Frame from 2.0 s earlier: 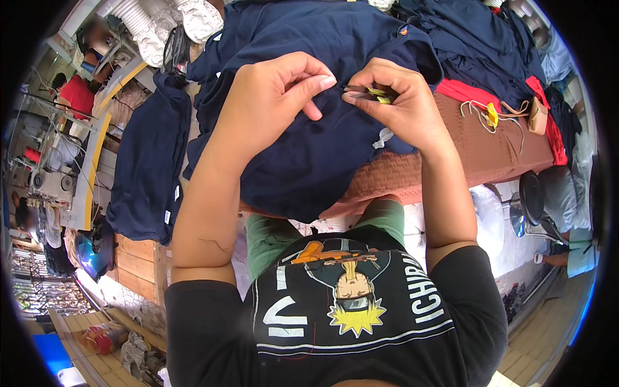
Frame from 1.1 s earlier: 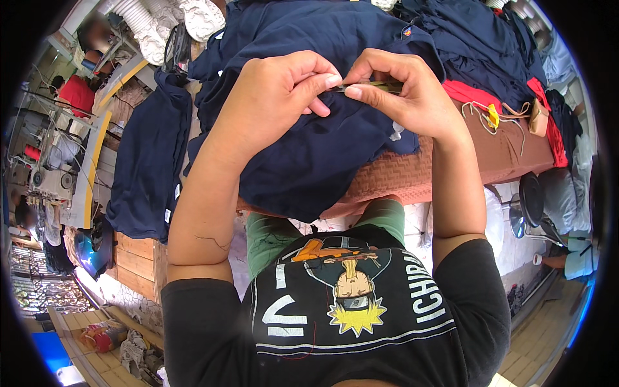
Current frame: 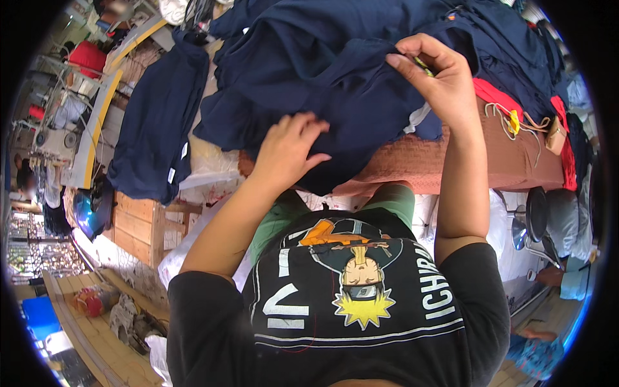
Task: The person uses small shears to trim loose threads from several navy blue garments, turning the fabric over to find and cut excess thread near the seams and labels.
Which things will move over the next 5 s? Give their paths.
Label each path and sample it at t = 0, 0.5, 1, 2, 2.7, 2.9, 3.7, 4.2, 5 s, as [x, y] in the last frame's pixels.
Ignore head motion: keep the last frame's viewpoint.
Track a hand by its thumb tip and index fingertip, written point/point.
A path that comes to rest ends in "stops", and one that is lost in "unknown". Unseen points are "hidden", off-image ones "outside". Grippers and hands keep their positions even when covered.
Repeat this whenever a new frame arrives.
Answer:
small yellow-handled thread snips: [422, 65] [421, 69] [467, 27] [508, 1] [421, 59] [335, 65] [336, 37] [337, 30] [334, 56]
navy T-shirt with printed logo: [324, 102] [321, 100] [353, 66] [325, 62] [325, 62] [298, 86] [301, 92] [295, 97] [293, 103]
left hand: [323, 154]/[318, 139] [310, 153]/[295, 125] [325, 1]/outside [428, 373]/[477, 332] [246, 241]/[305, 184] [259, 71]/[246, 41] [283, 32]/[285, 30] [286, 39]/[292, 38] [281, 72]/[270, 44]
right hand: [388, 60]/[394, 55] [390, 61]/[399, 56] [426, 18]/[425, 9] outside [400, 55]/[393, 46] [312, 70]/[306, 51] [306, 50]/[313, 42] [317, 40]/[328, 30] [304, 69]/[311, 53]

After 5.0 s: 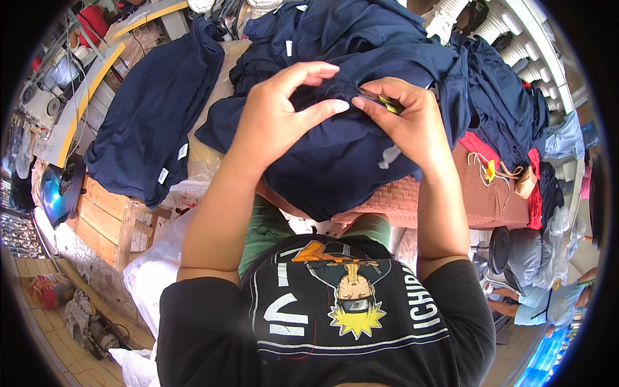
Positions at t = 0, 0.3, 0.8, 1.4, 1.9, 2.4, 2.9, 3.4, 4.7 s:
small yellow-handled thread snips: [385, 103] [387, 108] [394, 113] [411, 100] [400, 94] [400, 98] [397, 91] hidden [348, 153]
navy T-shirt with printed logo: [339, 135] [341, 136] [345, 138] [342, 142] [340, 143] [339, 146] [337, 146] [343, 166] [343, 166]
left hand: [342, 104]/[336, 73] [336, 96]/[339, 86] [350, 112]/[353, 87] [355, 92]/[355, 93] [358, 91]/[358, 92] [355, 90]/[355, 91] [353, 86]/[350, 78] [152, 73]/[236, 105] [304, 124]/[301, 113]
right hand: [356, 106]/[363, 92] [362, 108]/[364, 98] [367, 113]/[370, 102] [398, 109]/[397, 93] [379, 102]/[385, 93] [378, 105]/[386, 97] [369, 97]/[380, 89] [469, 327]/[447, 321] [333, 160]/[345, 148]

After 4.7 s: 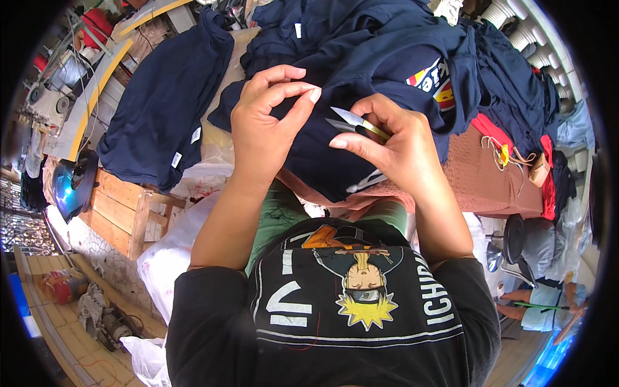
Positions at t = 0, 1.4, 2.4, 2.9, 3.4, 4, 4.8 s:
small yellow-handled thread snips: [362, 126] [439, 132] [505, 101] [528, 88] [487, 120] [478, 116] [464, 110]
navy T-shirt with printed logo: [353, 92] [343, 116] [478, 113] [471, 78] [372, 78] [377, 69] [337, 77]
left hand: [316, 97]/[313, 86] [297, 142]/[294, 136] [483, 262]/[488, 244] outside [252, 29]/[252, 12] [248, 19]/[266, 2] [204, 113]/[233, 112]
right hand: [347, 132]/[358, 121] [419, 126]/[426, 116] [500, 93]/[500, 94] [510, 72]/[508, 77] [470, 110]/[469, 105] [495, 66]/[492, 69] [442, 98]/[447, 113]

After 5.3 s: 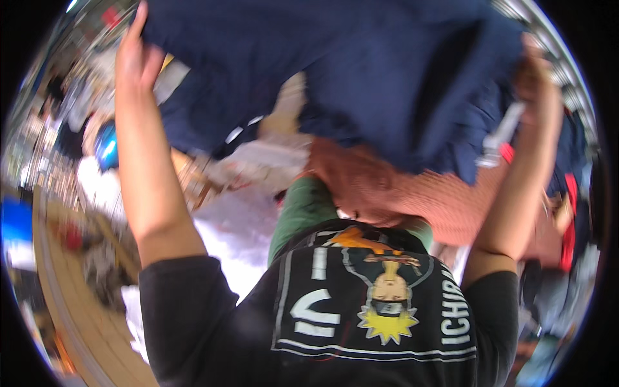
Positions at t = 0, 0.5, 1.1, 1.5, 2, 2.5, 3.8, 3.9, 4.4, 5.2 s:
small yellow-handled thread snips: hidden hidden [162, 100] [245, 77] [458, 78] [517, 174] [487, 103] [465, 95] hidden hidden
navy T-shirt with printed logo: [339, 63] [181, 177] [135, 168] [157, 176] stops
navy T-shirt with printed logo: hidden hidden hidden [418, 80] [418, 80] [418, 80] [410, 71] [405, 73] [410, 97] [408, 93]
left hand: [144, 11]/[160, 3] [42, 199]/[47, 194] [123, 235]/[119, 243] [222, 232]/[204, 222] [224, 204]/[215, 197] [378, 157]/[379, 158] [380, 18]/[377, 12] [348, 21]/[342, 17] [341, 50]/[321, 47] [335, 50]/[315, 40]
right hand: [516, 40]/[516, 59] outside [154, 109]/[157, 108] [235, 80]/[230, 80] [442, 69]/[429, 58] [509, 160]/[508, 147] [473, 96]/[476, 87] [463, 90]/[466, 75] [486, 133]/[476, 136] [504, 92]/[495, 90]

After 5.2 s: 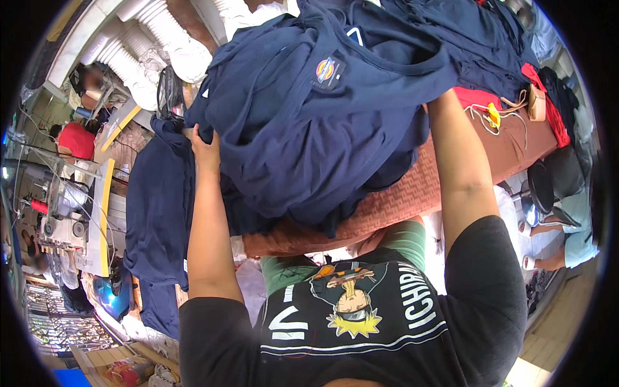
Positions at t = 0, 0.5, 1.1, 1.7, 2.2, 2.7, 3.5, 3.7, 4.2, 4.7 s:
small yellow-handled thread snips: hidden hidden hidden outside [505, 83] [543, 213] [476, 104] [472, 154] [524, 247] [462, 191]
navy T-shirt with printed logo: [319, 106] [325, 107] [305, 31] [344, 28] [319, 94] [304, 137] [313, 138] stops
left hand: [220, 124]/[201, 122] [250, 137]/[234, 107] unknown
right hand: [415, 43]/[404, 45] [422, 74]/[417, 76] outside outside unknown

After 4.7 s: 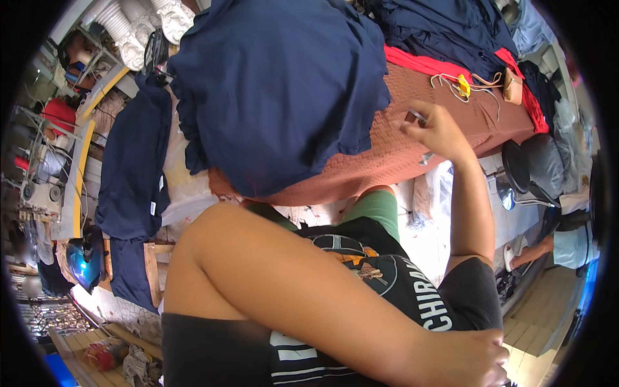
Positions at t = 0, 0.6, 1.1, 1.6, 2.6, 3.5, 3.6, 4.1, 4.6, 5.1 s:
small yellow-handled thread snips: [419, 118] [429, 61] [401, 71] [347, 112] [344, 120] [315, 129] [315, 126] [330, 92] [330, 94] [317, 110]
navy T-shirt with printed logo: [276, 92] [304, 69] [288, 91] [286, 92] [286, 92] [284, 95] [283, 95] [290, 98] [288, 99] [279, 95]
left hand: outside [284, 74]/[310, 55] [244, 86]/[237, 71] [316, 134]/[304, 125] [299, 141]/[287, 145] [299, 139]/[294, 132] [300, 140]/[294, 134] [292, 115]/[296, 97] [280, 108]/[280, 102] [279, 137]/[273, 132]
right hand: [400, 123]/[400, 116] [409, 60]/[409, 55] [370, 69]/[366, 63] [338, 119]/[343, 100] [335, 124]/[338, 113] [313, 135]/[315, 119] [312, 133]/[316, 119] [322, 100]/[329, 85] [319, 104]/[325, 89] [315, 114]/[316, 102]

